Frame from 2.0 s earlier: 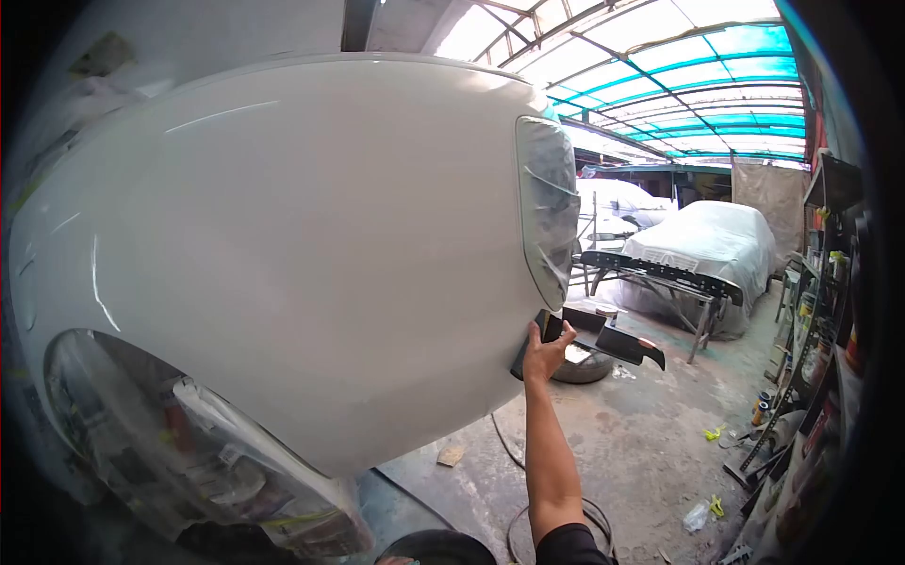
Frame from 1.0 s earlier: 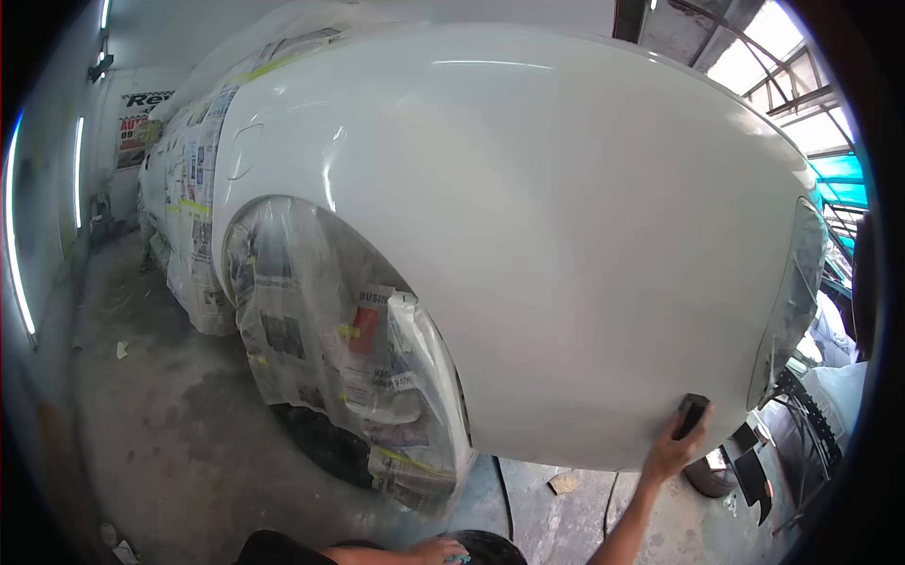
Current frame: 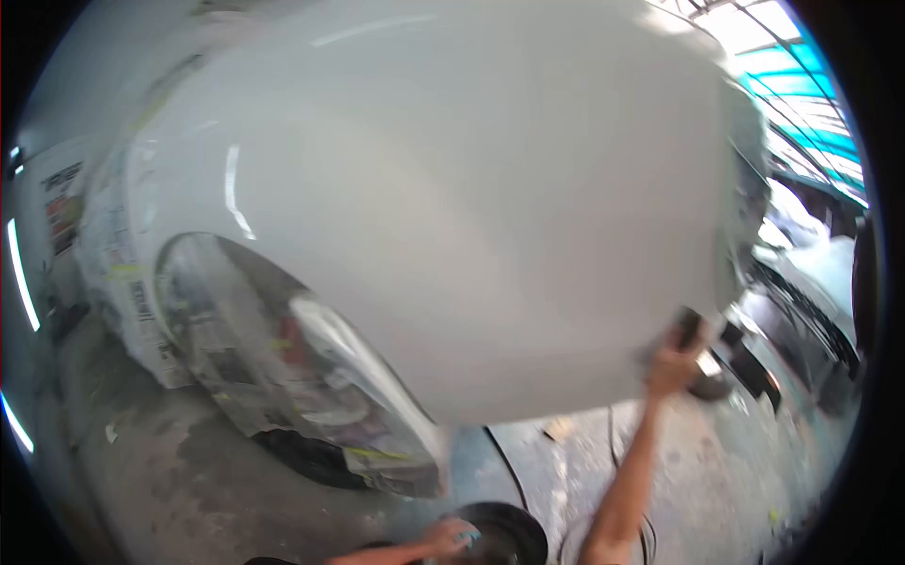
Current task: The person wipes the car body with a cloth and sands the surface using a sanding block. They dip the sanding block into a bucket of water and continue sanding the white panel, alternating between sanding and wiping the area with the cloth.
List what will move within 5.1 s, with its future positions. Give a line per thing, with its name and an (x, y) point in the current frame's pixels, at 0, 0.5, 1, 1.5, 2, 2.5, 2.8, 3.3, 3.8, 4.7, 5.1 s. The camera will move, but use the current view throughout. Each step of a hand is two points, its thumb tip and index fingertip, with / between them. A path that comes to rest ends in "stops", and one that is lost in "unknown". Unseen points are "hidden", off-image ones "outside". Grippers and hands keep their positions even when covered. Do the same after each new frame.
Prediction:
black sanding block: (684, 333) (655, 343) (663, 347) (646, 342) (610, 343) (638, 334) (517, 349) (573, 338) (569, 338) (614, 348) (646, 347)
right hand: (676, 327)/(699, 321) (643, 338)/(680, 328) (653, 343)/(688, 330) (633, 339)/(667, 321) (608, 344)/(641, 325) (622, 335)/(656, 313) (517, 356)/(524, 326) (577, 345)/(576, 314) (580, 352)/(564, 325) (604, 348)/(638, 330) (645, 338)/(684, 328)

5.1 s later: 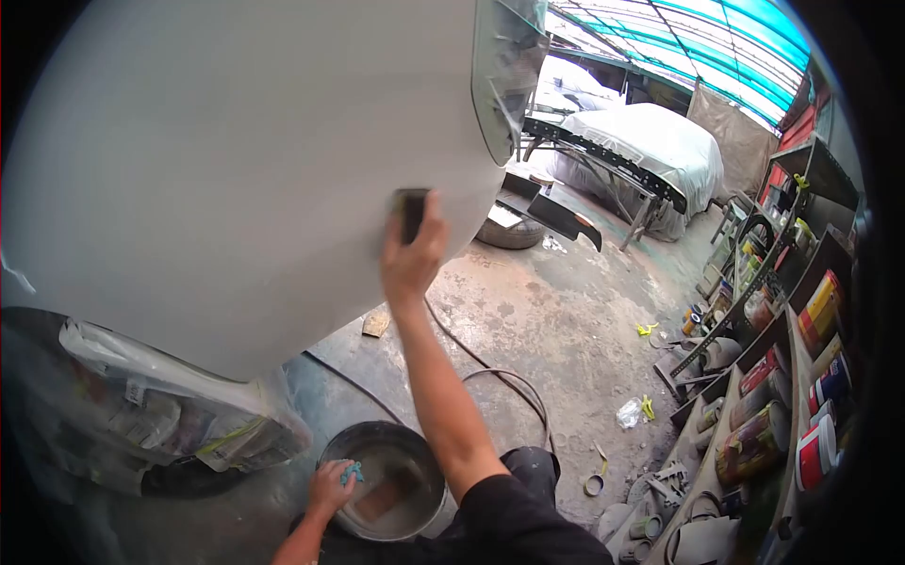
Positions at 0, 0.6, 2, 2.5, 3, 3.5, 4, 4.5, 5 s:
black sanding block: (412, 218) (500, 186) (372, 228) (372, 247) (325, 254) (369, 230) (371, 233) (413, 211) (367, 234)
right hand: (408, 208)/(451, 185) (496, 170)/(521, 170) (353, 230)/(386, 201) (367, 253)/(368, 224) (337, 262)/(302, 255) (373, 233)/(345, 223) (372, 243)/(348, 225) (405, 219)/(394, 196) (367, 237)/(340, 229)

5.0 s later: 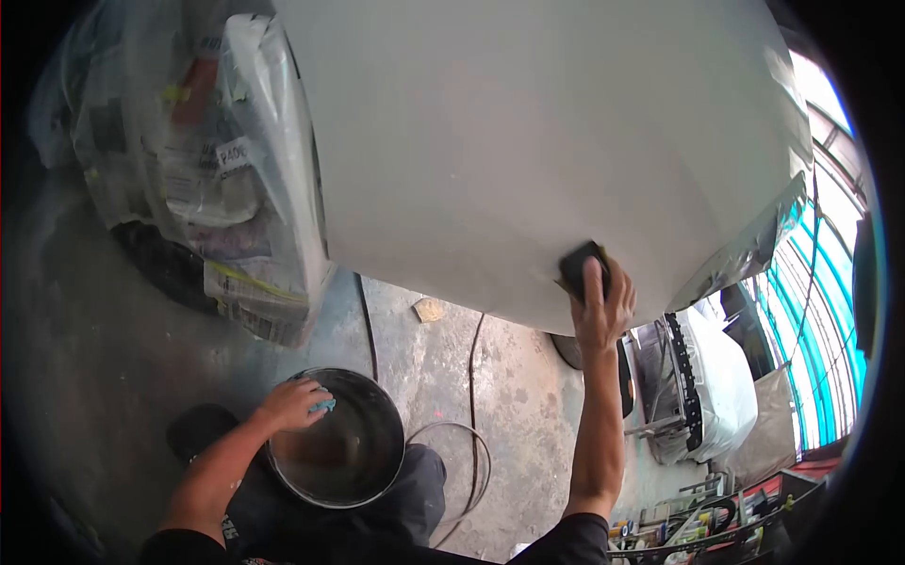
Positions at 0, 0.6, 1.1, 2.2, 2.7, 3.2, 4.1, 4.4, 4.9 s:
black sanding block: (585, 274) (457, 186) (480, 178) (601, 277) (647, 324) (652, 317) (636, 293) (649, 329) (645, 308)
right hand: (574, 273)/(581, 251) (445, 211)/(389, 189) (456, 191)/(407, 158) (586, 272)/(629, 272) (654, 310)/(671, 325) (659, 303)/(670, 321) (626, 282)/(660, 295) (656, 316)/(668, 328) (652, 299)/(666, 307)

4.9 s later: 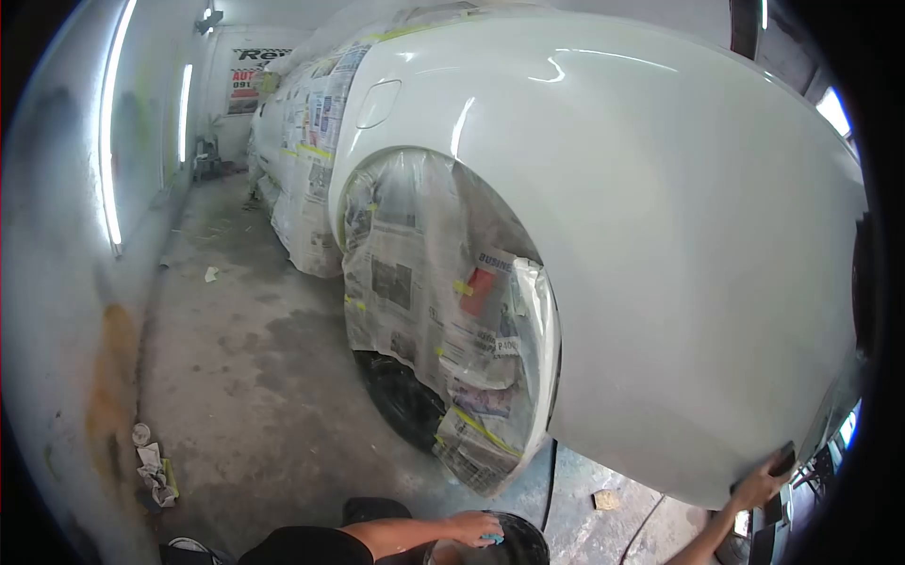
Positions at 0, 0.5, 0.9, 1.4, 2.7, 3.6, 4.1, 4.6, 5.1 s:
black sanding block: (775, 466) (765, 464) (586, 534) (535, 551) outside hidden hidden hidden hidden
teal cloth: (492, 537) (493, 536) (485, 538) hidden (795, 122) (801, 106) (467, 37) (735, 125) (843, 339)
left hand: (491, 544)/(499, 536) (491, 543)/(500, 536) (481, 544)/(490, 537) (486, 559)/(482, 551) (798, 127)/(786, 106) (815, 139)/(812, 108) (483, 45)/(465, 36) (765, 170)/(763, 138) unknown
right hand: (780, 455)/(793, 460) (767, 455)/(784, 459) (573, 535)/(605, 522) (522, 555)/(552, 543) outside unknown

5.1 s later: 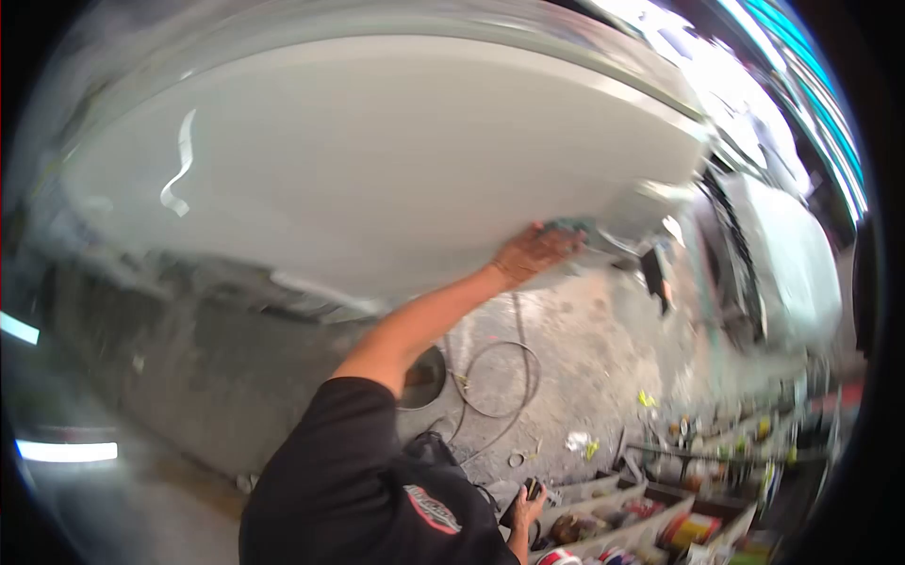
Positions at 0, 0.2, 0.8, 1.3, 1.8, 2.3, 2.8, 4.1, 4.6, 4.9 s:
black sanding block: (525, 499) (530, 493) (521, 477) (538, 487) (533, 448) (520, 429) (503, 425) (407, 361) (409, 354) (415, 351)
teal cloth: (566, 233) (434, 231) (197, 238) (328, 263) (334, 185) (342, 50) (350, 116) (485, 272) (389, 341) (384, 342)
left hand: (543, 242)/(577, 242) (431, 250)/(454, 237) (194, 224)/(179, 238) (306, 250)/(296, 266) (387, 193)/(346, 173) (368, 84)/(353, 44) (382, 138)/(370, 102) (473, 288)/(489, 289) (396, 346)/(398, 337) (389, 348)/(386, 338)
right hand: (523, 488)/(544, 483) (527, 483)/(547, 478) (517, 469)/(538, 459) (529, 483)/(545, 476) (525, 443)/(536, 437) (512, 427)/(520, 422) (497, 418)/(513, 408) (408, 367)/(407, 354) (407, 358)/(407, 349) (394, 374)/(397, 362)

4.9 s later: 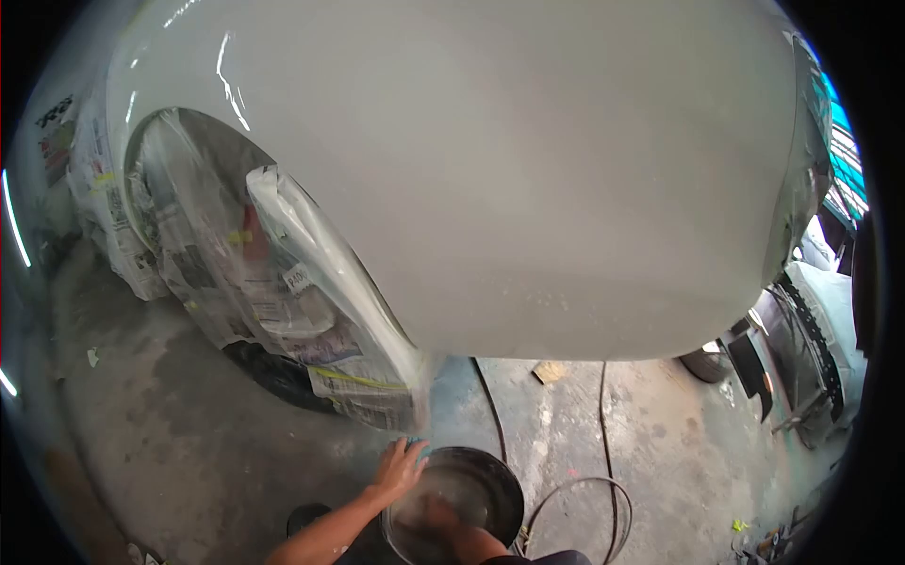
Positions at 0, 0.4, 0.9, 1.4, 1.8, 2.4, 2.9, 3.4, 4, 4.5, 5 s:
black sanding block: (464, 477) (497, 464) (524, 252) (580, 274) (677, 289) (755, 300) (743, 292) (751, 303) (741, 317) (753, 320) (749, 310)
teal cloth: (417, 449) (444, 443) stops
left hand: (424, 461)/(424, 442) (447, 450)/(449, 434) stops
right hand: (412, 510)/(421, 493) (486, 467)/(516, 446) (520, 271)/(569, 247) (586, 280)/(637, 252) (682, 282)/(729, 280) (749, 285)/(774, 296) (747, 282)/(771, 294) (747, 290)/(769, 302) (742, 301)/(763, 312) (754, 301)/(769, 317) (745, 288)/(769, 298)

